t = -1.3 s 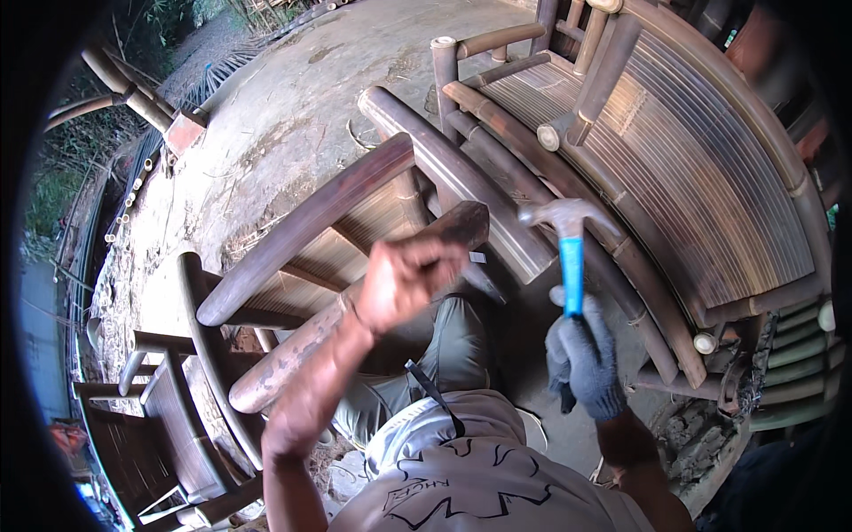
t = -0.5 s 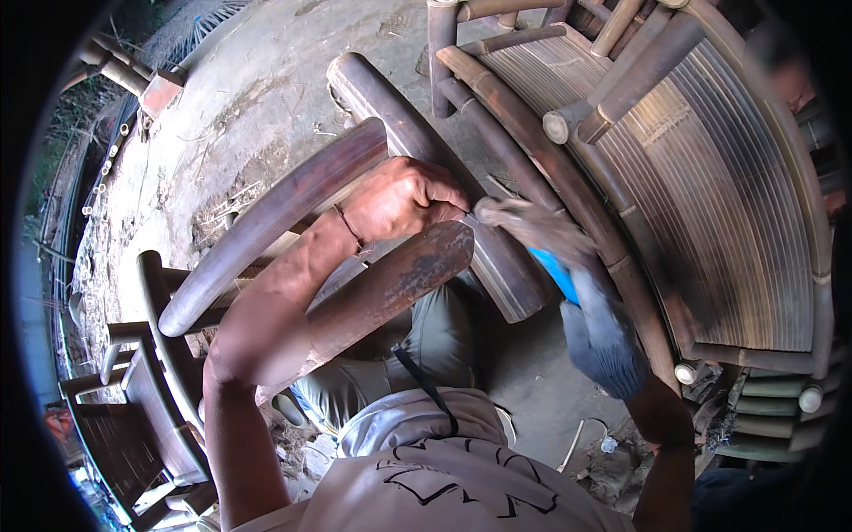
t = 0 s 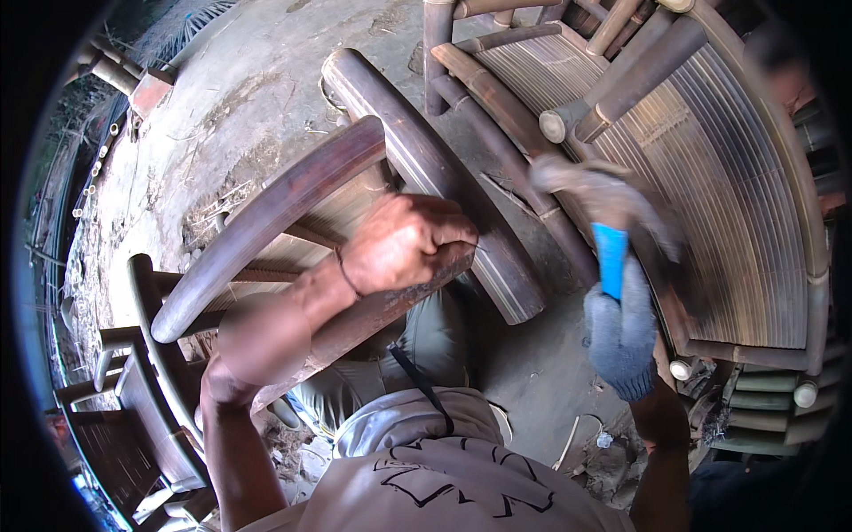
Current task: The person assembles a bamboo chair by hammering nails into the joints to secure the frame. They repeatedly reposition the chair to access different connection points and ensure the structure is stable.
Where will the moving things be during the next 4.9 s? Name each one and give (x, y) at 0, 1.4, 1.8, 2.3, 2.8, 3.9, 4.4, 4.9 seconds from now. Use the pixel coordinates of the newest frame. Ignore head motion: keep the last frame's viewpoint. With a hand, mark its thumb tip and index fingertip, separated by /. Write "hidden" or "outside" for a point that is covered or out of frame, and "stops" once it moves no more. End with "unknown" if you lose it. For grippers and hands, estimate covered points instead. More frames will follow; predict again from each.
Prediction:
claw hammer with blue handle: (610, 253) (639, 239) (627, 240) (586, 243) (549, 255) (578, 239) (620, 238) (571, 252)
small metal nail: (477, 245) (537, 358) (504, 233) (480, 221) (477, 224) hidden hidden hidden
left hand: (460, 237)/(468, 228) (517, 353)/(523, 342) (496, 260)/(500, 253) (468, 228)/(474, 218) (468, 230)/(467, 222) (439, 266)/(395, 279) (448, 260)/(399, 273) (449, 259)/(404, 267)
right hand: (588, 294)/(604, 250) (586, 312)/(589, 280) (605, 310)/(593, 283) (589, 306)/(583, 269) (578, 302)/(577, 246) (569, 283)/(556, 266) (619, 296)/(629, 231) (589, 295)/(600, 241)

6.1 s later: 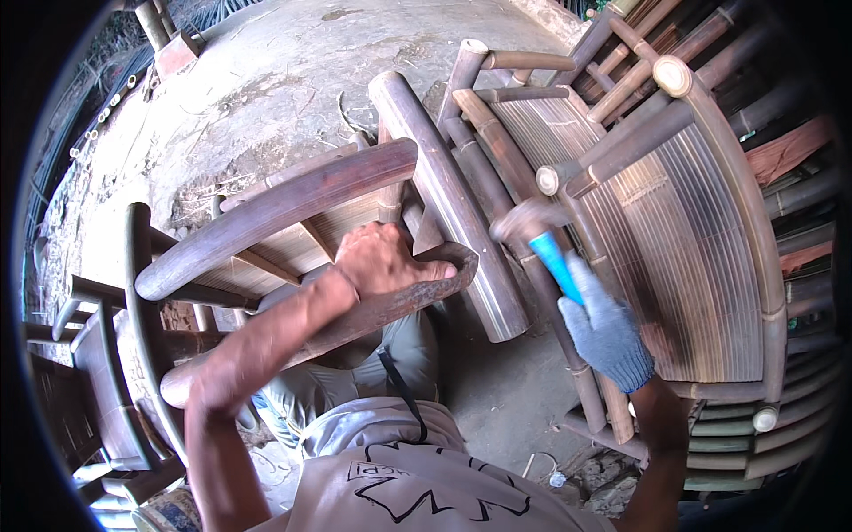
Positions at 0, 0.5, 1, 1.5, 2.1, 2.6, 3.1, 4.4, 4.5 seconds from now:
claw hammer with blue handle: (552, 261) (539, 293) (555, 152) (519, 173) (546, 183) (531, 192) (472, 303) (425, 127) (418, 128)
dark bamboo chair: (333, 246) (331, 249) (293, 167) (287, 183) (262, 217) (300, 208) (274, 219) stops
left hand: (447, 268)/(399, 259) (211, 350)/(244, 358) (112, 217)/(142, 257) (154, 227)/(182, 257) (149, 276)/(137, 302) (168, 272)/(154, 301) (226, 261)/(226, 276) (408, 153)/(367, 163) (407, 154)/(366, 164)
right hand: (565, 297)/(571, 255) (503, 319)/(497, 309) (501, 179)/(490, 129) (462, 194)/(456, 166) (528, 183)/(518, 179) (501, 205)/(503, 207) (440, 323)/(442, 335) (436, 133)/(457, 147) (431, 131)/(452, 151)

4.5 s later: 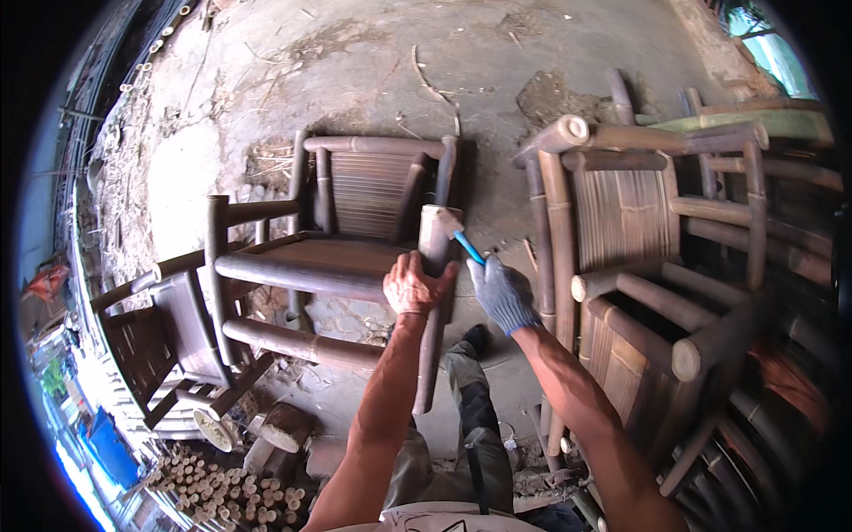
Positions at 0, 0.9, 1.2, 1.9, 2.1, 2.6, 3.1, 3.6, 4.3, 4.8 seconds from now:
claw hammer with blue handle: (467, 246) (595, 231) (595, 231) (595, 231) (595, 231) (595, 231) (595, 231) (595, 231) (607, 217) (610, 232)
dark bamboo chair: (339, 253) (337, 259) (337, 254) (338, 267) (332, 286) (332, 253) (310, 246) (307, 260) (315, 261) (315, 261)
left hand: (452, 267)/(418, 262) (431, 312)/(427, 328) (432, 313)/(427, 330) (431, 315)/(420, 328) (382, 329)/(394, 334) (197, 331)/(229, 337) (189, 316)/(199, 311) (201, 327)/(223, 333) (421, 471)/(428, 472) (446, 398)/(463, 398)
right hand: (474, 263)/(490, 275) (401, 261)/(401, 250) (392, 265)/(382, 249) (471, 258)/(444, 258) (421, 271)/(405, 265) (427, 309)/(465, 283) (377, 286)/(396, 267) (377, 329)/(400, 299) (575, 236)/(579, 246) (564, 258)/(572, 285)

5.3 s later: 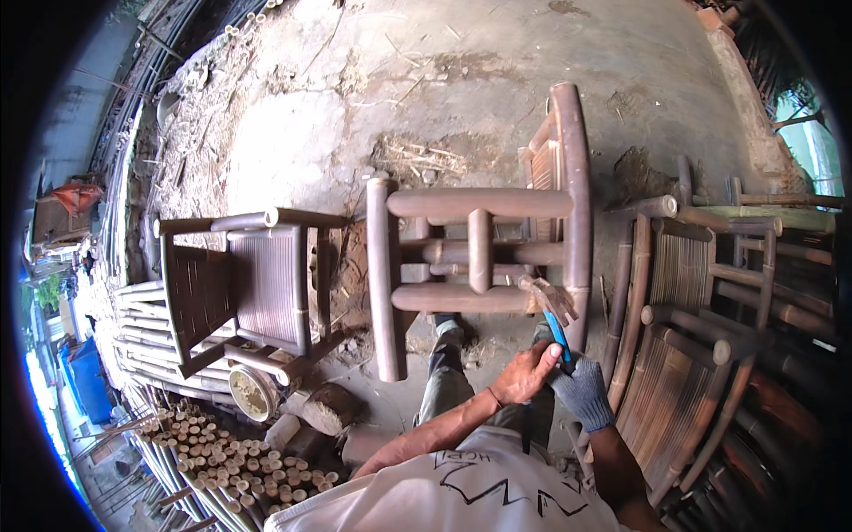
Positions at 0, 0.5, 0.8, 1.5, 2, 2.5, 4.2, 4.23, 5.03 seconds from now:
claw hammer with blue handle: (554, 326) (476, 312) (489, 300) (460, 261) (419, 231) (407, 220) (464, 209) (463, 211) (401, 219)
small metal nail: hidden hidden (475, 354) hidden hidden hidden (379, 201) (381, 201) hidden
left hand: (557, 346)/(554, 351) (472, 320)/(500, 356) (464, 311)/(493, 348) (410, 270)/(411, 268) (382, 214)/(377, 211) (379, 212)/(376, 213) (379, 204)/(375, 201) (383, 205)/(378, 201) (389, 207)/(386, 204)
right hand: (546, 366)/(554, 367) (488, 360)/(494, 357) (489, 346)/(494, 349) (457, 303)/(453, 302) (426, 266)/(434, 252) (414, 245)/(425, 254) (456, 239)/(453, 245) (456, 241)/(453, 248) (416, 248)/(428, 250)

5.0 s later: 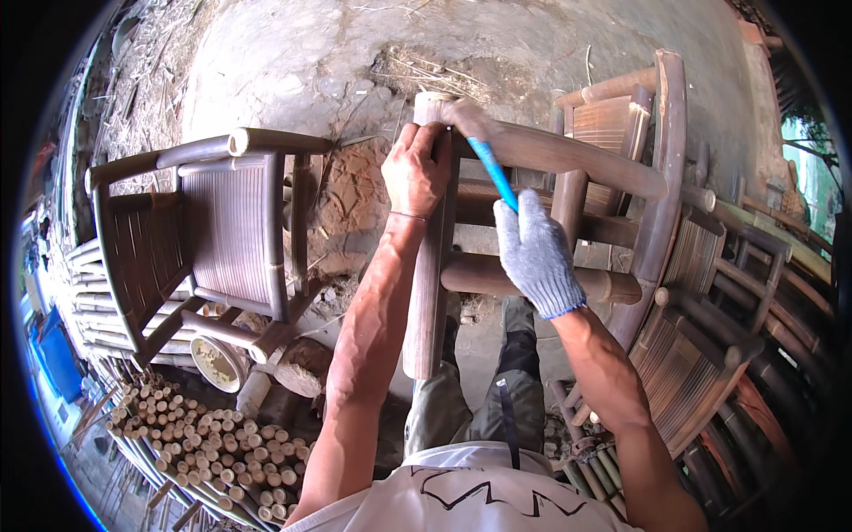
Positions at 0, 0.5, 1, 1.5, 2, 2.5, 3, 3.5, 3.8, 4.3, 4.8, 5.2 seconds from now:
claw hammer with blue handle: (490, 166) (584, 239) (498, 167) (495, 176) (583, 314) (644, 372) (716, 360) (691, 286) (681, 266) (681, 243) (699, 238) (696, 248)
small metal nail: hidden hidden hidden hidden hidden hidden (687, 384) (665, 264) (639, 195) (648, 195) stops
left hand: (446, 139)/(442, 132) (459, 184)/(408, 167) (460, 188)/(408, 173) (456, 184)/(408, 168) (595, 348)/(571, 324) (659, 395)/(632, 392) (683, 393)/(686, 380) (632, 251)/(627, 247) (642, 204)/(628, 199) (648, 201)/(639, 197) stops
right hand: (500, 211)/(514, 216) (515, 223)/(517, 228) (501, 206)/(517, 220) (500, 206)/(511, 224) (572, 358)/(579, 350) (631, 404)/(634, 400) (692, 375)/(689, 394) (674, 291)/(668, 297) (677, 284)/(668, 291) (679, 261)/(678, 265) stops

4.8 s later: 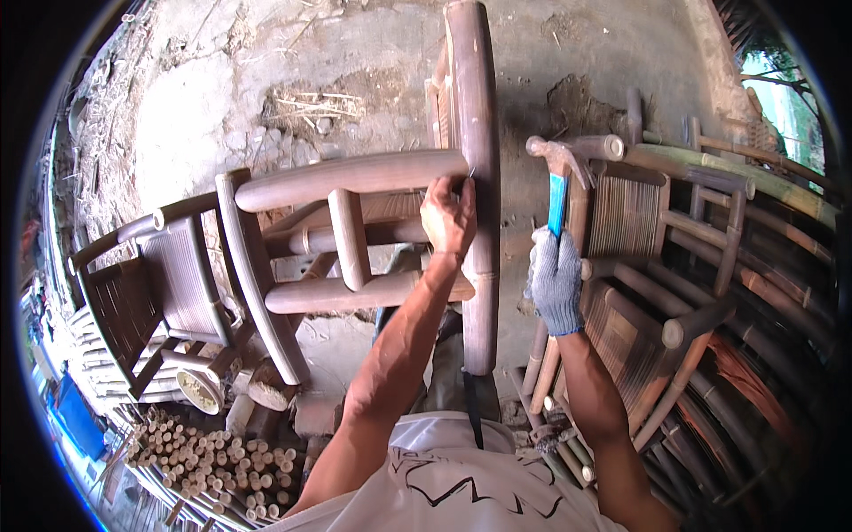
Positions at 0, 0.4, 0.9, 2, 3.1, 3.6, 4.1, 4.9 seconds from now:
claw hammer with blue handle: (556, 199) (544, 215) (591, 172) (537, 204) (509, 194) (514, 270) (516, 337) (549, 339)
small metal nail: (471, 173) (472, 172) (501, 191) (476, 165) hidden hidden hidden hidden
left hand: (471, 181)/(465, 180) (468, 178)/(464, 178) (498, 198)/(496, 197) (475, 170)/(471, 163) (428, 241)/(416, 239) (434, 287)/(486, 272) (524, 389)/(510, 335) (512, 369)/(510, 363)
right hand: (545, 236)/(532, 241) (525, 240)/(526, 242) (562, 203)/(557, 203) (533, 246)/(531, 237) (521, 218)/(541, 227) (510, 310)/(506, 294) (504, 373)/(510, 363) (521, 355)/(526, 376)

